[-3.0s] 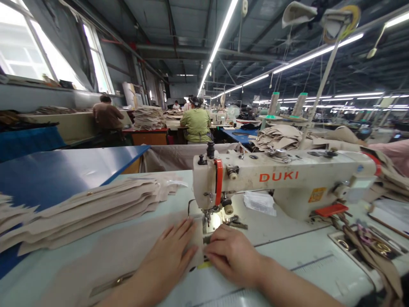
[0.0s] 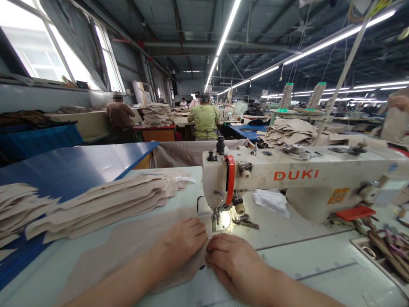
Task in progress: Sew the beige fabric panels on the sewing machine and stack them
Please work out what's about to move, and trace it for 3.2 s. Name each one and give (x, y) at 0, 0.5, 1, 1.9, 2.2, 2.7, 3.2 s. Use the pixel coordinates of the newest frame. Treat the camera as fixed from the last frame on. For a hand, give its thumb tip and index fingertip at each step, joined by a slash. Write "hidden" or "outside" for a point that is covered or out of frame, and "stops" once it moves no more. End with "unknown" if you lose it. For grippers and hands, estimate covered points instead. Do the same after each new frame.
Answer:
beige zippered fabric panel: (137, 258) (137, 259) (137, 259) (137, 260) (134, 262) (150, 253) (156, 243)
small white label: (209, 239) (209, 238) (209, 237) (207, 233) (192, 233) (201, 227) (203, 221)
left hand: (204, 238)/(205, 244) (204, 235)/(206, 244) (202, 236)/(205, 244) (198, 242)/(208, 241) (197, 250)/(211, 237) (208, 245)/(219, 230) (212, 237)/(220, 225)
right hand: (211, 264)/(205, 271) (210, 265)/(206, 272) (210, 264)/(205, 271) (215, 243)/(211, 244) (214, 243)/(211, 244) (222, 232)/(220, 236) (221, 229)/(221, 234)

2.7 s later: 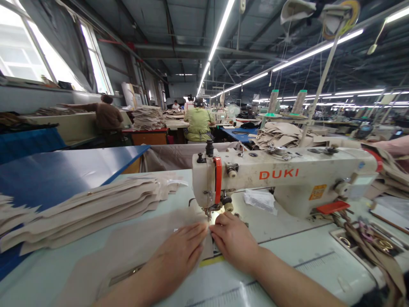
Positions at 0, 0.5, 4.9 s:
beige zippered fabric panel: (139, 258) (146, 246) (100, 198)
left hand: (199, 246)/(210, 231) (203, 237)/(211, 226) unknown
right hand: (212, 233)/(211, 237) (212, 229)/(212, 235) (206, 259)/(199, 266)

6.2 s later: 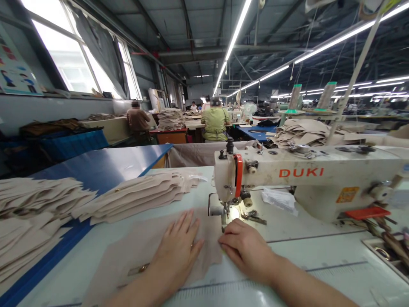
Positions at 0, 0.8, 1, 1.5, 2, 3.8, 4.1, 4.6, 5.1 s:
beige zippered fabric panel: (157, 254) (164, 234) (164, 234) (164, 234) (164, 234) (164, 234) (164, 234) (159, 246) (161, 245)
small white label: hidden hidden hidden hidden hidden hidden (272, 242) (236, 231) (220, 230)
left hand: (200, 239)/(200, 221) (216, 244)/(217, 220) (216, 244)/(217, 220) (216, 243)/(217, 221) (216, 243)/(217, 220) (215, 243)/(217, 220) (217, 250)/(221, 223) (204, 222)/(211, 225) (212, 234)/(219, 241)
right hand: (223, 245)/(218, 249) (289, 206)/(287, 209) (290, 208)/(288, 212) (298, 212)/(292, 210) (301, 213)/(298, 217) unknown

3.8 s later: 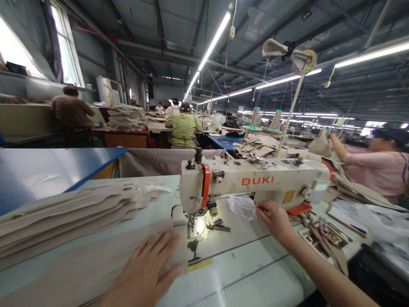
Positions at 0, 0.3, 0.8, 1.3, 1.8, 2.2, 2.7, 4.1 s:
beige zippered fabric panel: (102, 271) (102, 271) (93, 291) (96, 290) (98, 284) (101, 283) (101, 282) (113, 277)
small white label: hidden (236, 252) (202, 248) (183, 250) (183, 247) (170, 244) stops
left hand: (177, 267)/(180, 239) (179, 275)/(185, 241) (165, 244)/(173, 246) (174, 257)/(181, 264) (174, 246)/(181, 255) (173, 250)/(182, 255) (173, 253)/(182, 256) (184, 262)/(192, 245)

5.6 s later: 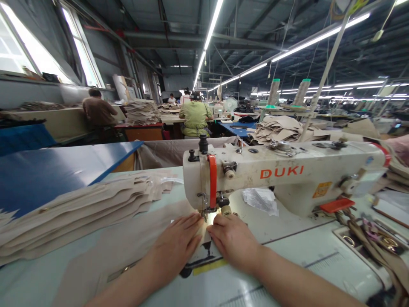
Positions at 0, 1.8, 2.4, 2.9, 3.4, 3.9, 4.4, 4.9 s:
beige zippered fabric panel: (135, 251) (64, 216) (56, 213) stops
left hand: (199, 234)/(206, 222) (71, 231)/(70, 203) unknown

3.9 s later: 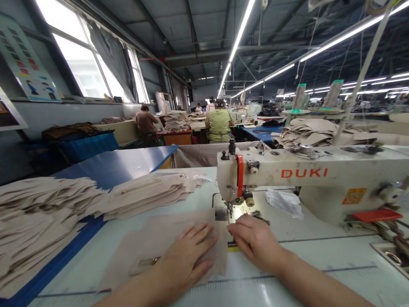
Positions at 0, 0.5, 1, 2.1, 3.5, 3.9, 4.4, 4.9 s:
beige zippered fabric panel: (165, 252) (167, 241) (168, 236) (168, 236) (165, 240) (165, 239) (169, 238) (178, 230)
small white label: hidden hidden hidden (225, 242) (210, 225) (210, 225) (207, 224) (214, 217)
left hand: (209, 259)/(218, 235) (216, 239)/(219, 221) (219, 241)/(223, 220) (220, 246)/(229, 237) (215, 230)/(223, 236) (215, 232)/(222, 238) (213, 236)/(225, 232) (222, 229)/(230, 223)
right hand: (234, 233)/(227, 233) (228, 246)/(226, 249) (293, 210)/(292, 211) (229, 241)/(227, 250) (229, 255)/(223, 260) (229, 255)/(223, 260) (231, 235)/(228, 236) (233, 227)/(232, 229)

